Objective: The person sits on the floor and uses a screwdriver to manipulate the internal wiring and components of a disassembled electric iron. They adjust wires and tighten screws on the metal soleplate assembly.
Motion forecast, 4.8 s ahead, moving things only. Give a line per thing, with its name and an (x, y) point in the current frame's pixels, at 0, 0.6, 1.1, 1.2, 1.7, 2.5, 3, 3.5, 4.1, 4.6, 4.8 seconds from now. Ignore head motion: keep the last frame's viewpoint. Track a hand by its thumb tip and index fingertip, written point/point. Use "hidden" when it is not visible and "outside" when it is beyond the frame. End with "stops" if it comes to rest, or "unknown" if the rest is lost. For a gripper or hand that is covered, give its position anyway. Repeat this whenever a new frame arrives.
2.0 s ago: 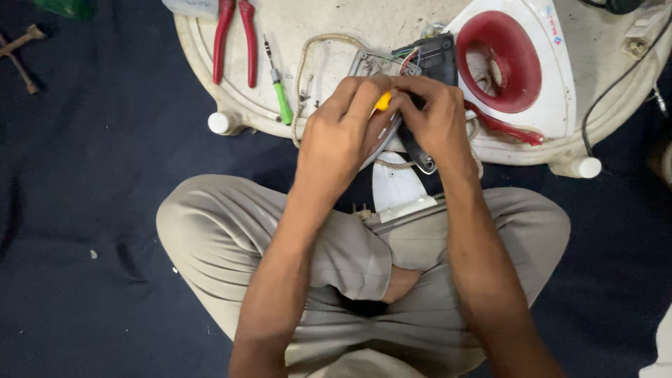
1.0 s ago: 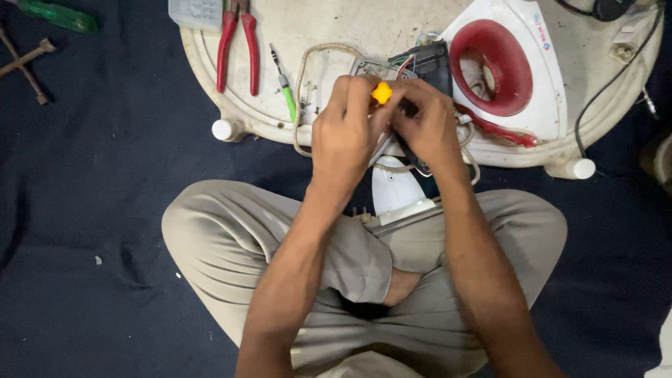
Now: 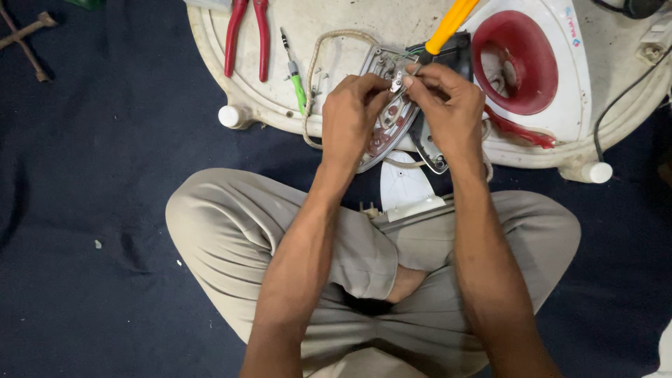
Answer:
yellow-handled screwdriver: (439, 40) (437, 44) (447, 42) (455, 40) (463, 42) (425, 66) (438, 61) (411, 75) (417, 72) (393, 67) (389, 68)
metal iron soleplate assembly: (387, 108) (387, 107) (389, 109) (390, 109) (389, 104) (382, 106) (384, 108) (381, 111) (376, 110) (377, 116) (377, 119)
left hand: (388, 94)/(385, 85) (386, 93)/(386, 85) (390, 92)/(388, 87) (383, 95)/(387, 88) (353, 98)/(362, 88) (361, 106)/(356, 103) (365, 105)/(362, 108) (366, 108)/(364, 108) (361, 99)/(363, 99) (391, 86)/(387, 50) (385, 83)/(380, 47)
right hand: (407, 81)/(410, 67) (405, 81)/(407, 67) (411, 80)/(414, 67) (418, 77)/(421, 63) (426, 74)/(429, 63) (400, 104)/(405, 95) (408, 97)/(412, 84) (386, 105)/(392, 94) (389, 102)/(393, 92) (386, 107)/(386, 94) (384, 104)/(384, 93)

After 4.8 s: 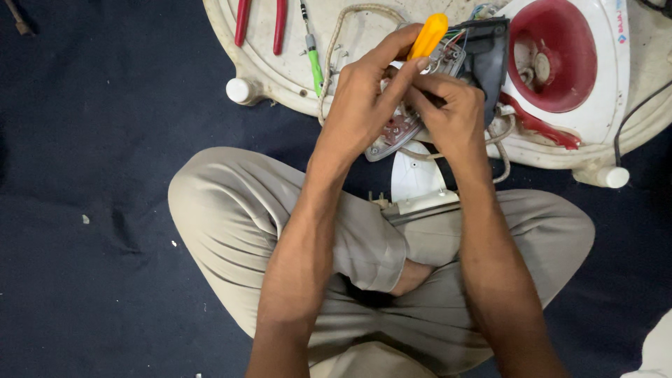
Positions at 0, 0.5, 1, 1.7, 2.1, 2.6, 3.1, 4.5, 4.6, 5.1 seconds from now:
yellow-handled screwdriver: (423, 47) (422, 56) (420, 64) (412, 63) (408, 64) (406, 89) (409, 69) (414, 56) (414, 56) (385, 56)
metal iron soleplate assembly: (403, 103) (406, 101) (408, 99) (410, 93) (411, 94) (416, 81) (418, 83) (411, 88) stops
left hand: (421, 64)/(420, 23) (422, 73)/(422, 30) (423, 78)/(417, 40) (411, 82)/(407, 40) (416, 75)/(397, 54) (406, 101)/(399, 66) (411, 88)/(406, 55) (396, 47)/(391, 42) (397, 55)/(387, 50) (373, 60)/(361, 66)
right hand: (410, 87)/(411, 75) (409, 86)/(410, 77) (411, 92)/(414, 85) (407, 93)/(411, 84) (407, 96)/(409, 83) (407, 100)/(409, 81) (409, 99)/(411, 89) (463, 58)/(472, 38) (481, 52)/(495, 30) (466, 68)/(474, 46)

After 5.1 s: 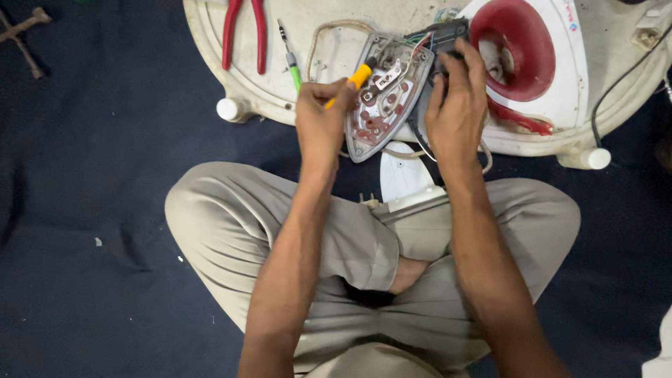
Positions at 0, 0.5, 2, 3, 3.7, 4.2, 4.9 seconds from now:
yellow-handled screwdriver: (360, 77) (368, 86) (394, 60) (369, 58) (389, 77) (390, 71) (386, 75)
metal iron soleplate assembly: (384, 97) (390, 92) (449, 92) (452, 74) (457, 68) stops
dark grey plastic iron cover: (433, 84) (433, 84) (558, 9) (568, 5) (565, 2) (575, 3) (565, 1)
left hand: (349, 82)/(340, 88) (368, 98)/(359, 83) (389, 96)/(387, 65) (368, 88)/(363, 62) (385, 106)/(377, 76) stops
right hand: (438, 80)/(443, 60) (420, 71)/(424, 53) (498, 63)/(513, 30) (498, 70)/(525, 36) (499, 70)/(531, 36) (508, 67)/(533, 39) (505, 67)/(530, 37)

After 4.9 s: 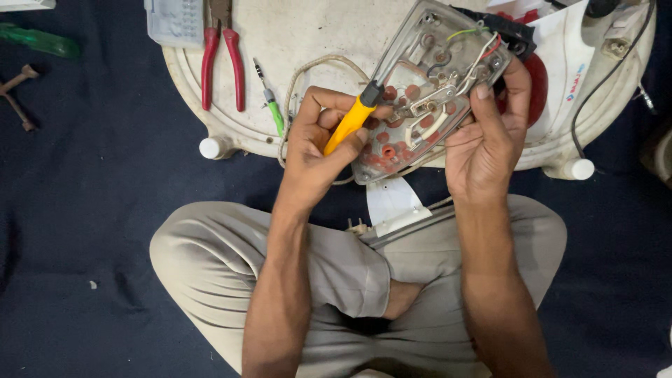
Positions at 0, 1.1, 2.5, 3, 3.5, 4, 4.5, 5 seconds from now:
yellow-handled screwdriver: (363, 106) (361, 115) (364, 92) (359, 90) (356, 85) (354, 90) (359, 88) (351, 82)
metal iron soleplate assembly: (425, 92) (414, 109) (429, 98) (422, 97) (421, 101) (413, 106) (414, 102) (397, 105)
dark grey plastic iron cover: (506, 31) (516, 32) outside outside outside outside (490, 7) (436, 30)
left hand: (362, 134)/(355, 109) (360, 134)/(355, 115) (354, 134)/(352, 113) (353, 129)/(351, 110) (351, 127)/(351, 106) (352, 130)/(353, 107) (357, 122)/(353, 107) (354, 105)/(354, 97)
right hand: (481, 90)/(501, 61) (467, 102)/(485, 68) (486, 93)/(504, 50) (478, 94)/(499, 53) (476, 94)/(495, 54) (473, 90)/(488, 57) (465, 92)/(484, 58) (429, 91)/(446, 65)

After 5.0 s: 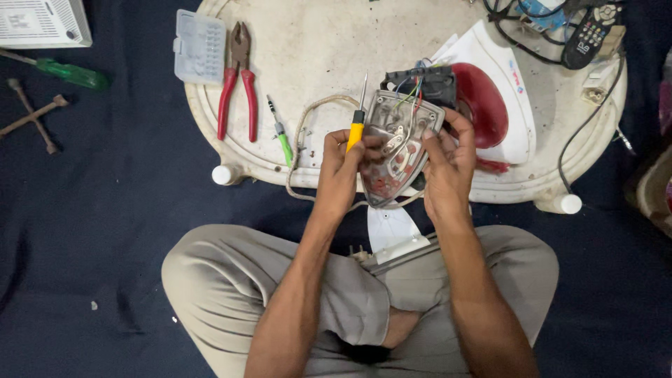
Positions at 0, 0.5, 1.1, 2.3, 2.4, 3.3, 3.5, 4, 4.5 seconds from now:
yellow-handled screwdriver: (357, 125) (347, 129) (347, 132) (323, 135) stops
small light-green screwdriver: (281, 133) (281, 133) (281, 133) (295, 124) (295, 116) (338, 116) (343, 118) (374, 138) (391, 148)
metal iron soleplate assembly: (397, 145) (389, 155) (389, 151) (393, 157) (393, 153) (384, 160) (384, 160) (382, 166) (384, 168)
dark grey plastic iron cover: (433, 90) (418, 121) stops
left hand: (357, 143)/(358, 136) (353, 143)/(339, 132) (353, 145)/(340, 133) (312, 145)/(300, 130) (320, 142)/(305, 126) (354, 124)/(351, 104) (358, 125)/(351, 102) (386, 150)/(378, 121) (396, 158)/(392, 130)
right hand: (425, 134)/(440, 112) (416, 139)/(431, 118) (368, 160)/(367, 144) (355, 182)/(345, 155) (357, 178)/(355, 147) (414, 145)/(414, 141) (414, 148)/(413, 131) (396, 158)/(397, 138) (400, 154)/(401, 138)

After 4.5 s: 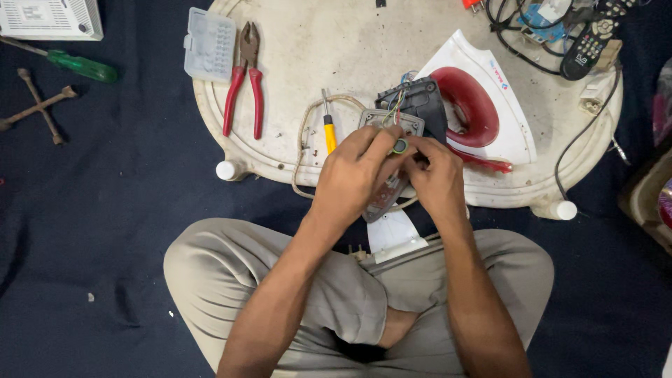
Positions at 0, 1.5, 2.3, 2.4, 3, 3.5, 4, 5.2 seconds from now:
small light-green screwdriver: (399, 146) (384, 146) (386, 168) (386, 167) (389, 166) (393, 167) (395, 173) hidden
metal iron soleplate assembly: (390, 168) (384, 166) (387, 156) stops
left hand: (403, 157)/(400, 129) (396, 154)/(379, 130) (401, 172)/(384, 150) (400, 171)/(383, 150) (398, 171)/(384, 152) (402, 169)/(388, 152) (406, 172)/(391, 156) (408, 176)/(397, 164)
right hand: (407, 154)/(408, 138) (394, 160)/(394, 137) (409, 165)/(413, 149) (406, 169)/(411, 155) (405, 173)/(407, 161) (405, 171)/(405, 159) (404, 173)/(403, 161) (404, 178)/(404, 159)

